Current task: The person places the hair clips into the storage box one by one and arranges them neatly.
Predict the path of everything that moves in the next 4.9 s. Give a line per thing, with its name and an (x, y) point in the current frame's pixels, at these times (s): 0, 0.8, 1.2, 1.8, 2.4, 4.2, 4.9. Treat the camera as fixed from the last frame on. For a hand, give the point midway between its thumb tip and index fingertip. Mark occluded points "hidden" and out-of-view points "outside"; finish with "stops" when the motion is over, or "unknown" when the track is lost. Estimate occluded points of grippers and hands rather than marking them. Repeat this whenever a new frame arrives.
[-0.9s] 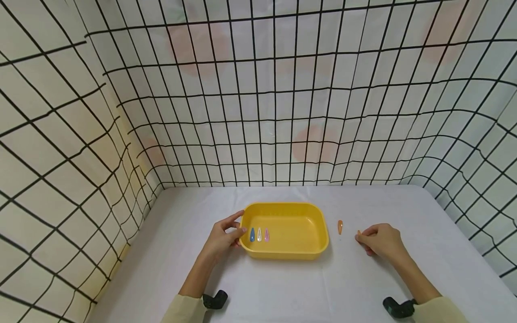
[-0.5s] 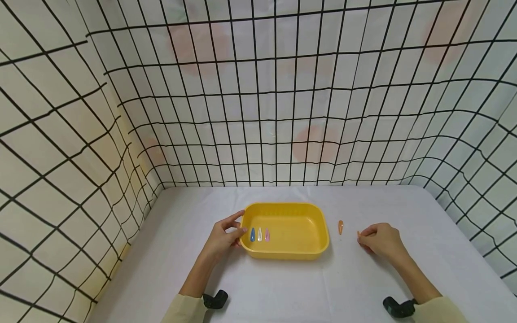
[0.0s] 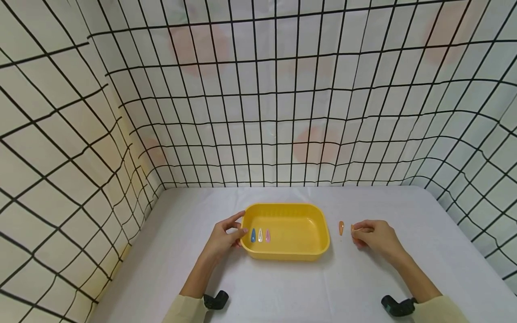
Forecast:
orange hair clip: (352, 230) (329, 218) (313, 220) (286, 227) (276, 233) stops
right hand: (355, 231) (331, 217) (316, 217) (290, 223) (280, 232) (316, 215) (342, 217)

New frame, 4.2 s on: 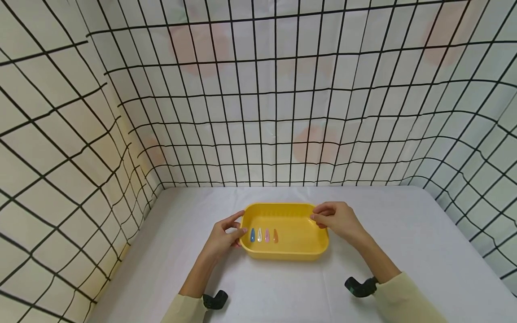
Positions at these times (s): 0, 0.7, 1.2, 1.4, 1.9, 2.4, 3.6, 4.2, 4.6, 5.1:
orange hair clip: (340, 228) (340, 228) (341, 228) (340, 228) (341, 227) (340, 231) (342, 230) (342, 226) (336, 220) (320, 216)
right hand: (315, 214) (341, 217) (343, 221) (343, 224) (341, 228) (346, 229) (345, 232) (344, 226) (338, 219) (321, 212)

